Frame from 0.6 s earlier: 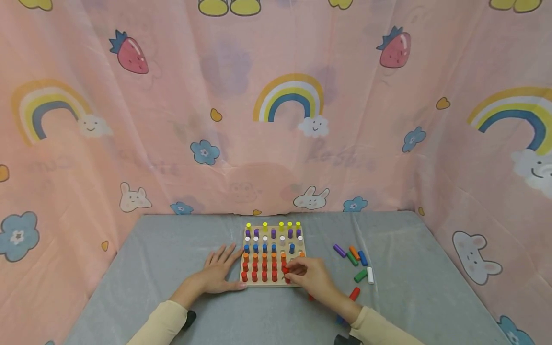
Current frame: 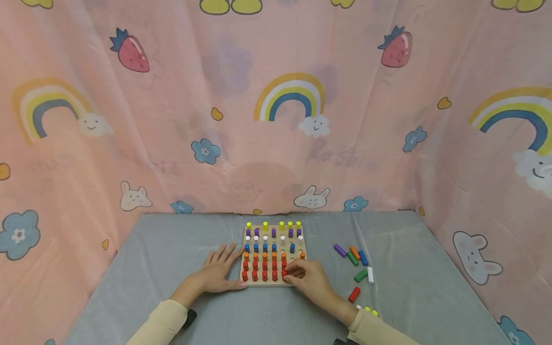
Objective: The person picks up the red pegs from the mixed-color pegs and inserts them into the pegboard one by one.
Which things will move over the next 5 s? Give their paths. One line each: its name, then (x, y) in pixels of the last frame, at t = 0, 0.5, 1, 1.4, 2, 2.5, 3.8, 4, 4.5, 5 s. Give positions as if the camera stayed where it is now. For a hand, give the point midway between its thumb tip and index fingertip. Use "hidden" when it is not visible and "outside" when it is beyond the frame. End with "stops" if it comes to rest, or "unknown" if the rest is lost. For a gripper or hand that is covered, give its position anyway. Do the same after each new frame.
red peg: (312, 293) (312, 293) (312, 293) (312, 293) (316, 292) (314, 293) (314, 293) (313, 292) (308, 284) (302, 277)
right hand: (291, 273) (292, 274) (305, 274) (317, 283) (320, 291) (317, 293) (316, 294) (316, 293) (311, 284) (306, 278)

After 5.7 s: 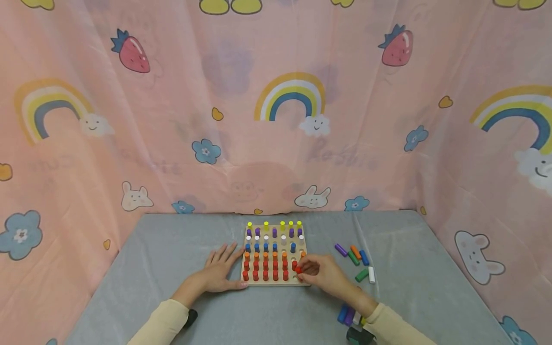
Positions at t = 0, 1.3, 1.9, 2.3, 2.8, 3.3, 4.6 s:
right hand: (304, 272) (303, 273) (303, 272) (311, 270) (334, 276) (352, 288) (354, 295)

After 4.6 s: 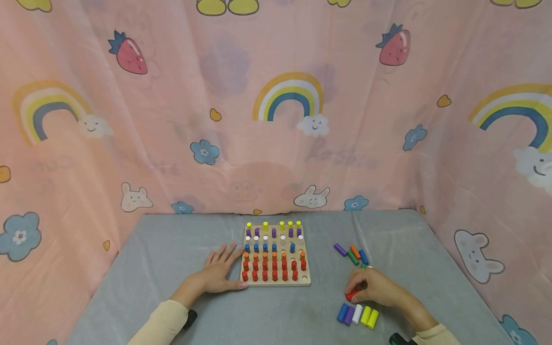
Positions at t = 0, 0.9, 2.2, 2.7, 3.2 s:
red peg: (352, 293) (344, 290) (309, 267) (306, 268) hidden
right hand: (354, 295) (347, 291) (314, 269) (312, 270) unknown

